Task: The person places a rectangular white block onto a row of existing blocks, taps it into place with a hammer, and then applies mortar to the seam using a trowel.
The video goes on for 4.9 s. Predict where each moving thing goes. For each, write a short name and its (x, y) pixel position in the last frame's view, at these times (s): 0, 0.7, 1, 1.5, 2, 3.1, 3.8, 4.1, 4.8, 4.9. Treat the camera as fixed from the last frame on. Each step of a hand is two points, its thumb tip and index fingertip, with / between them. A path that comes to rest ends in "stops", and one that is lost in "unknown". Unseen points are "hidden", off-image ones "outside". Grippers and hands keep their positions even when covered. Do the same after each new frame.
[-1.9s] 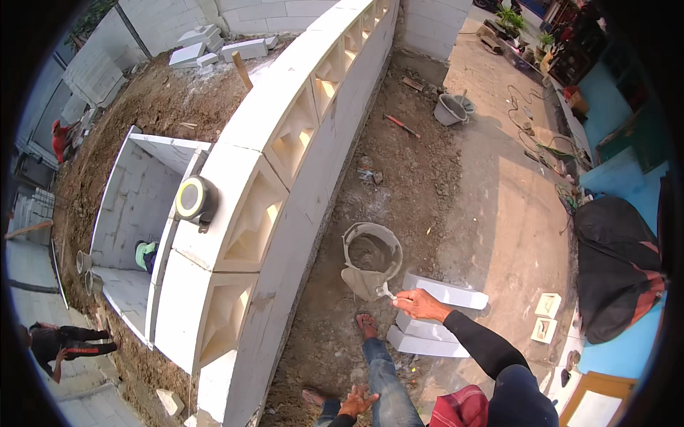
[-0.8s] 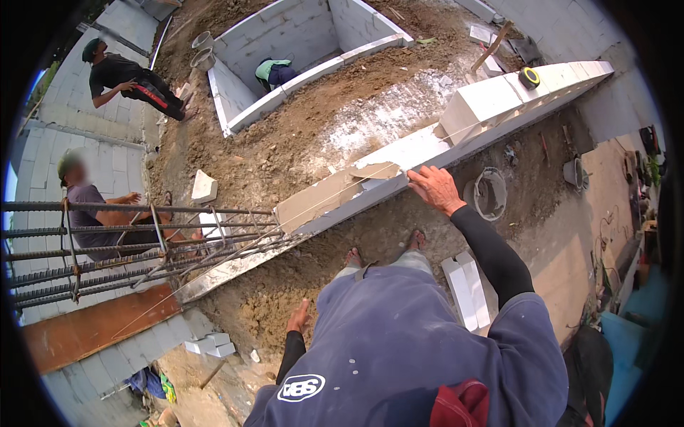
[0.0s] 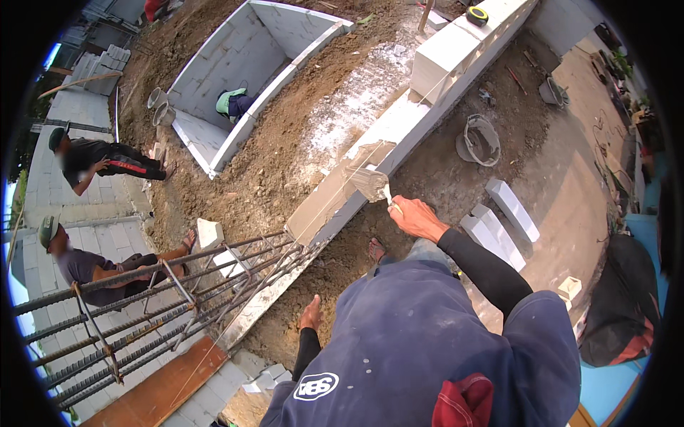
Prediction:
metal mason's trowel: (376, 188) (343, 208) (365, 177) (359, 194) (330, 218) (354, 207) (390, 154) (363, 193) (416, 195) (446, 196)
left hand: (316, 294)/(316, 299) (311, 304)/(312, 307) (319, 307)/(319, 309) (319, 309)/(319, 313) (326, 317)/(328, 321) (330, 310)/(332, 315) (322, 306)/(321, 309) (324, 307)/(324, 311) (335, 295)/(333, 298) (342, 288)/(339, 293)
right hand: (394, 209)/(397, 206) (363, 214)/(370, 221) (378, 188)/(387, 188) (373, 202)/(380, 212) (343, 229)/(355, 228) (372, 221)/(378, 222) (400, 163)/(409, 168) (380, 204)/(384, 209) (433, 214)/(435, 216) (460, 217)/(460, 220)

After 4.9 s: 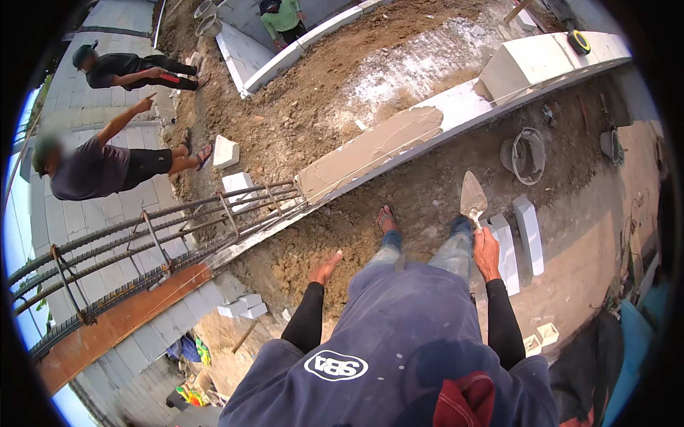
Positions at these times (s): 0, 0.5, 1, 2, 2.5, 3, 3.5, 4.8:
metal mason's trowel: (473, 202) (537, 193) (521, 156) (541, 161) (469, 128) (458, 124) (447, 149) (469, 113)
left hand: (339, 251)/(335, 253) (406, 261)/(387, 272) (397, 299)/(385, 307) (393, 269)/(372, 279) (349, 275)/(341, 281) (313, 273)/(310, 270) (325, 248)/(324, 249) (323, 251)/(322, 251)
right hand: (479, 229)/(478, 232) (534, 210)/(535, 212) (523, 169)/(523, 169) (546, 182)/(542, 187) (496, 157)/(495, 145) (465, 150)/(471, 136) (453, 181)/(457, 179) (488, 126)/(488, 141)

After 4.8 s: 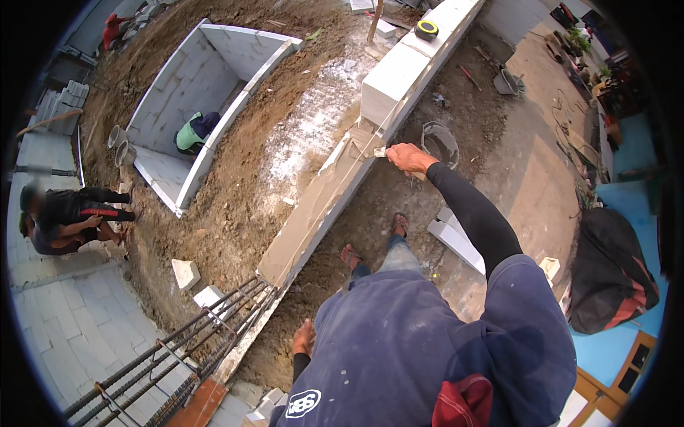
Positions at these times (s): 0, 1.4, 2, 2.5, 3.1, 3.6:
metal mason's trowel: (370, 147) (402, 162) (371, 170) (414, 211) (467, 195) (445, 161)
left hand: (308, 320)/(308, 321) (304, 322)/(305, 326) (307, 323)/(306, 327) (313, 312)/(311, 317) (336, 289)/(341, 300) (331, 315)/(328, 328)
right hand: (389, 150)/(395, 161) (410, 178)/(415, 182) (382, 193)/(378, 199) (425, 232)/(428, 234) (467, 204)/(468, 209) (436, 165)/(438, 167)

